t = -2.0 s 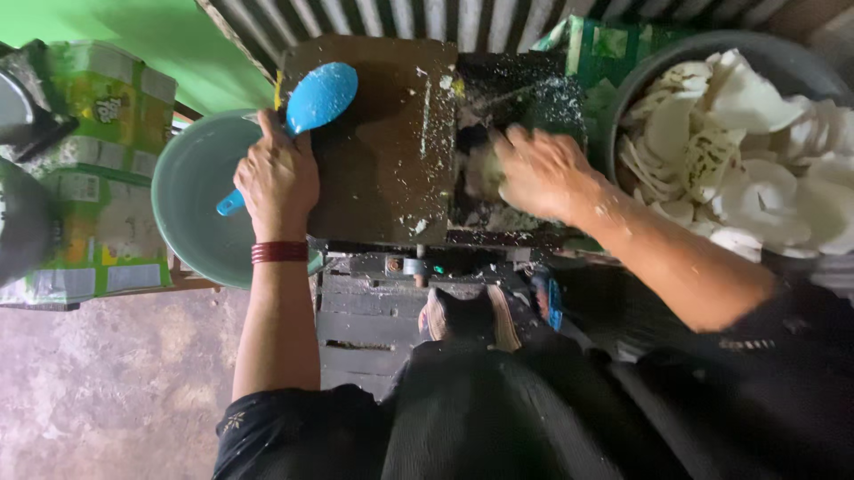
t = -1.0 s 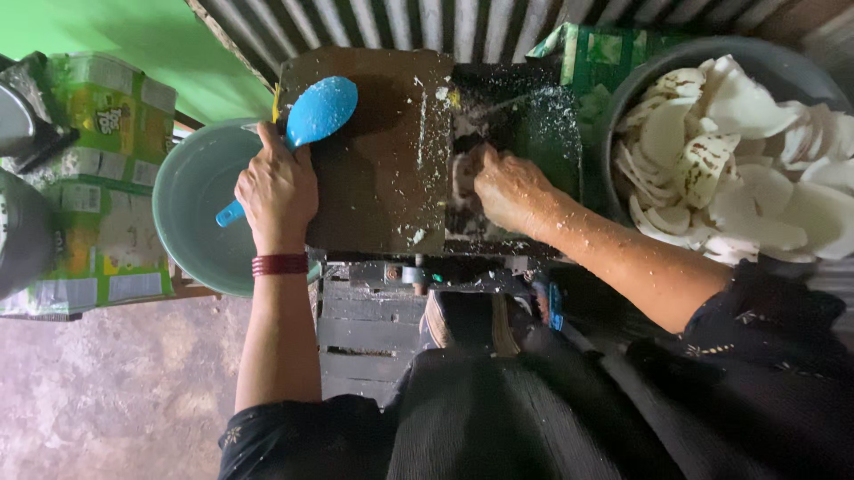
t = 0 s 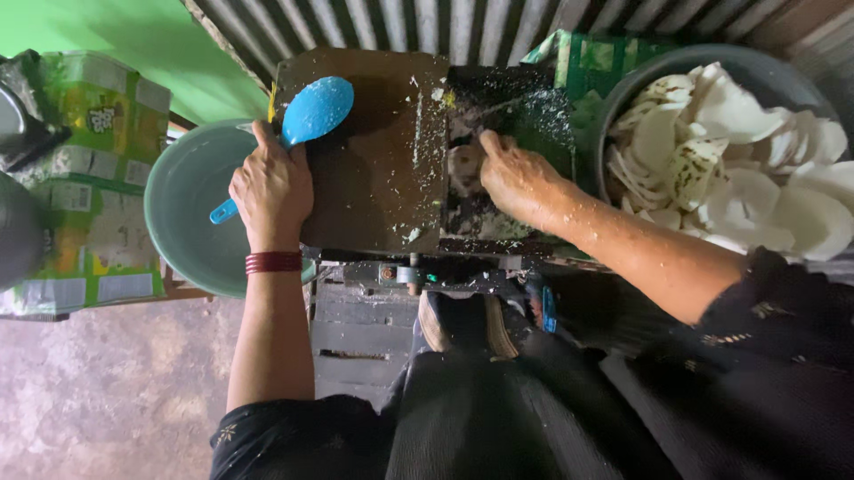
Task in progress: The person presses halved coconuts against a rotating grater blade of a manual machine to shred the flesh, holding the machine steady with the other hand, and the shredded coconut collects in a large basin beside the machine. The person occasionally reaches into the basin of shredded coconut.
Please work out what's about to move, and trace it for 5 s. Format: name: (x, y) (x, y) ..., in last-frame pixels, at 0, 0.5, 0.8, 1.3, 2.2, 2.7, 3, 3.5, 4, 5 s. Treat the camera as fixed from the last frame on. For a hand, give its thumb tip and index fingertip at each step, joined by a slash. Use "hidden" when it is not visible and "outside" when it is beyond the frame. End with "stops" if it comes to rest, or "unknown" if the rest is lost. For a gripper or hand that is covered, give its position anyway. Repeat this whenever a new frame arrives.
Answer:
white coconut piece: (466, 163) (463, 160) (466, 159) (463, 168) (463, 184) (457, 183) (459, 185) (457, 181) hidden hidden
handful of white coconut slices: hidden hidden hidden hidden hidden hidden hidden hidden (754, 147) (478, 140)
right hand: (502, 180)/(502, 168) (491, 170)/(487, 166) (488, 166)/(478, 156) (495, 177)/(495, 176) (475, 189)/(476, 190) (475, 192)/(479, 195) (475, 198)/(479, 200) (477, 191)/(479, 194) (738, 135)/(741, 134) (492, 156)/(491, 109)

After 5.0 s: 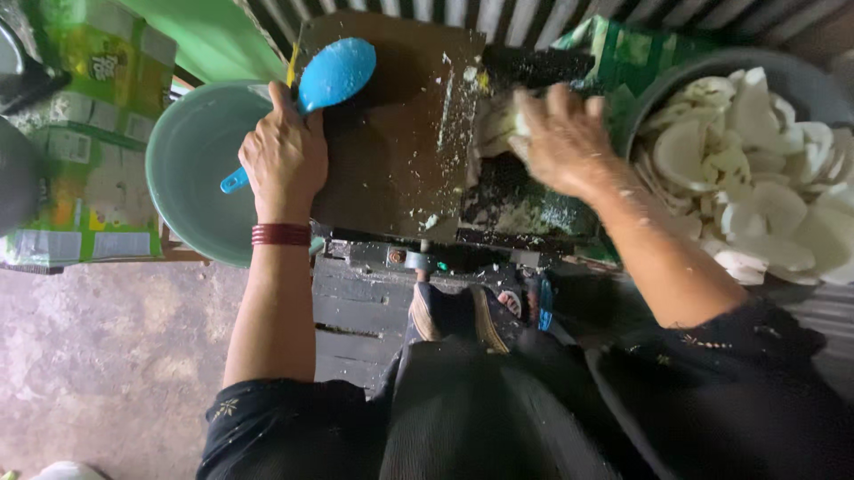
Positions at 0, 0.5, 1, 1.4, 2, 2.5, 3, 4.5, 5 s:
handful of white coconut slices: (504, 125) (497, 145) (496, 154) (495, 150) (491, 162) (492, 152) (493, 142) (492, 153) (494, 156)
right hand: (518, 144)/(522, 93) (524, 162)/(527, 141) (518, 174)/(531, 148) (528, 169)/(526, 146) (517, 197)/(522, 184) (534, 170)/(525, 139) (519, 168)/(524, 162) (497, 176)/(501, 156) (521, 174)/(526, 165)

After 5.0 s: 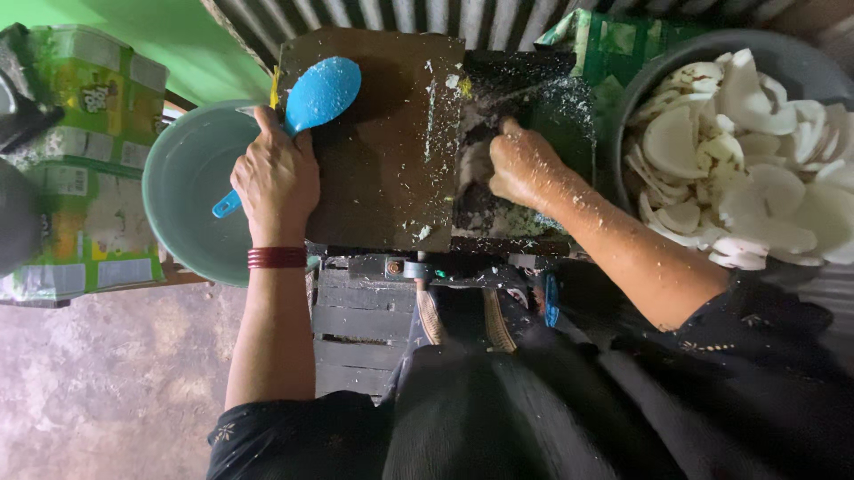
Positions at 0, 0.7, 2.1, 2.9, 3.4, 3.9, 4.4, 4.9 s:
rounded white coconut piece: hidden hidden hidden (542, 125) (475, 166) (478, 160) (476, 161) (474, 167)
left hand: (302, 130)/(267, 120) (304, 126)/(266, 116) (294, 126)/(257, 120) (293, 113)/(258, 108) (295, 119)/(258, 110) stops
right hand: (505, 176)/(510, 166) (503, 184)/(502, 182) (626, 143)/(628, 115) (544, 129)/(530, 85) (491, 177)/(488, 144) (502, 186)/(513, 164) (502, 191)/(495, 155) (509, 186)/(511, 176)

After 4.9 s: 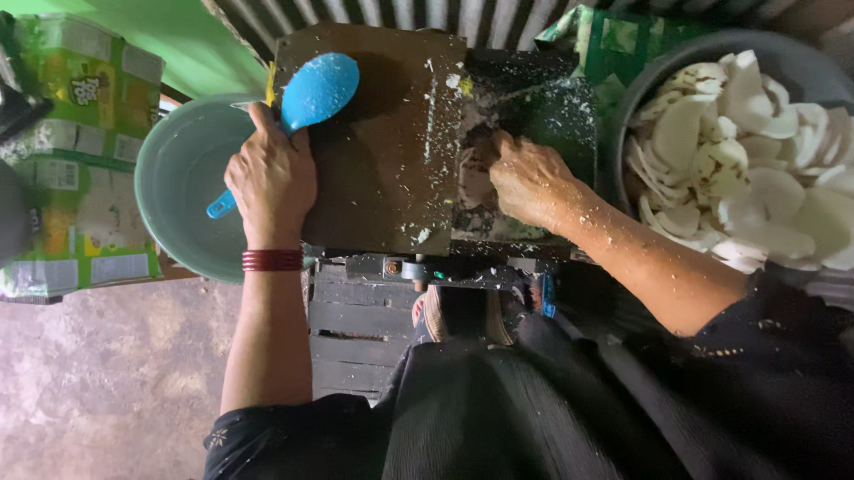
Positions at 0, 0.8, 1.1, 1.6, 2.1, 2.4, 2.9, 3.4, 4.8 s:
blue plastic spoon: (298, 113) (297, 110) (299, 110) (295, 108) (298, 108) (298, 108) (295, 110) (280, 112) (291, 103)
curved white coconut slices: hidden hidden hidden hidden hidden hidden hidden (684, 125) (475, 136)
right hand: (513, 190)/(515, 180) (504, 197)/(505, 195) (501, 194)/(501, 195) (509, 191)/(511, 190) (510, 189)/(509, 189) (509, 179)/(509, 180) (493, 163)/(496, 165) (681, 111)/(679, 86) (500, 169)/(481, 130)

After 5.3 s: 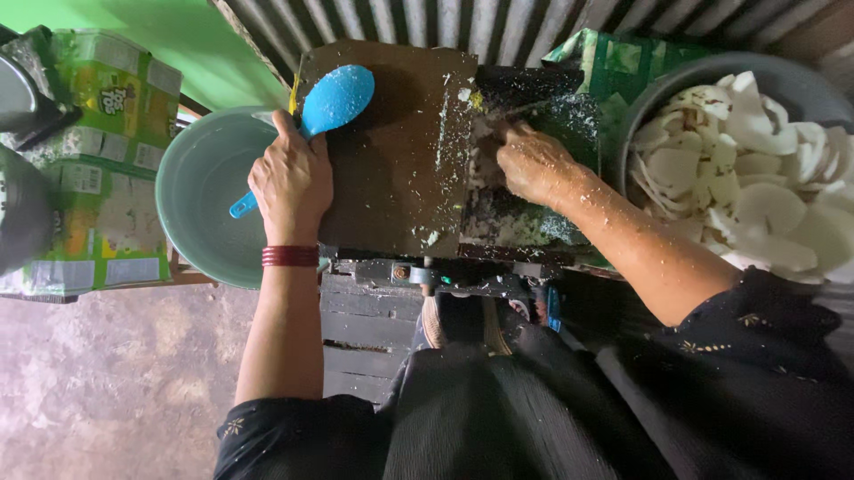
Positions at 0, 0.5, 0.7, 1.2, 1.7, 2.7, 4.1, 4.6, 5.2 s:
curved white coconut slices: (490, 157) (484, 159) (488, 163) (485, 169) (483, 167) (476, 176) hidden hidden hidden
brown-speckled coconut piece: hidden hidden hidden hidden hidden hidden (697, 161) (728, 109) (494, 155)
right hand: (515, 170)/(514, 168) (507, 173)/(501, 167) (519, 174)/(518, 169) (507, 177)/(503, 173) (500, 171)/(493, 165) (486, 186)/(495, 187) (652, 182)/(672, 153) (705, 143)/(707, 123) (531, 180)/(535, 169)

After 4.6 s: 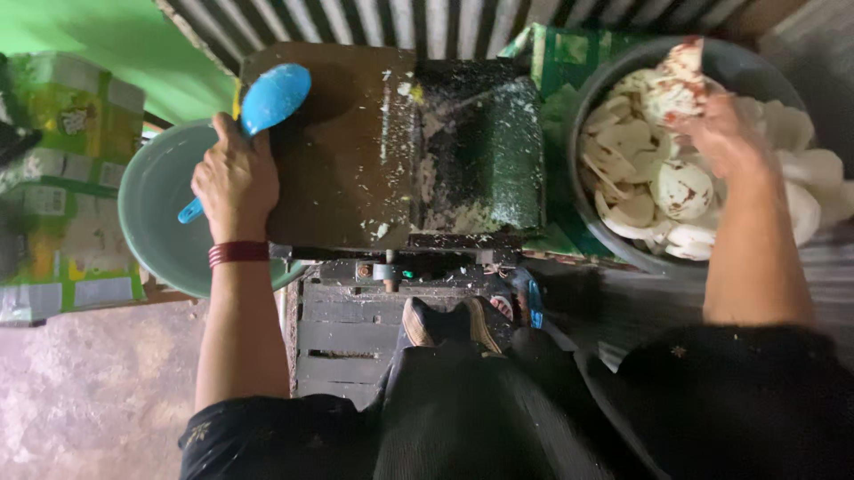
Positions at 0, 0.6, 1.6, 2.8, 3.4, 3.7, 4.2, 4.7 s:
brown-speckled coconut piece: (674, 88) (453, 147) (451, 150) (445, 155) (450, 158) (450, 162) stops
right hand: (655, 122)/(657, 103) (491, 169)/(495, 159) (483, 168)/(481, 152) (475, 156)/(475, 157) (482, 163)/(482, 160) (478, 172)/(479, 173) (468, 174)/(469, 175) (474, 179)/(476, 180)

